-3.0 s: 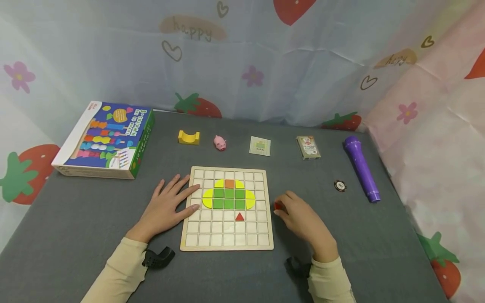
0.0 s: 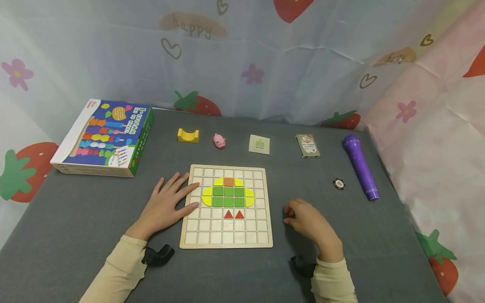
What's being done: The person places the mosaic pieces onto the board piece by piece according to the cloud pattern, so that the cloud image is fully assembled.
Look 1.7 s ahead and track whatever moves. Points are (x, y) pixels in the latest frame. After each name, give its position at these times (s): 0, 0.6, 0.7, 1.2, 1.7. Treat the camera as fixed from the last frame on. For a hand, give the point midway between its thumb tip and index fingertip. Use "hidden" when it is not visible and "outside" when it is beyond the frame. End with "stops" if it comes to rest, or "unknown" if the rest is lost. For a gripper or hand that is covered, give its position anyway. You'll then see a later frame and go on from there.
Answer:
red triangle mosaic piece: hidden (269, 207) (260, 204) (224, 210) (217, 215)
right hand: (280, 213) (264, 202) (257, 201) (225, 205) (215, 208)

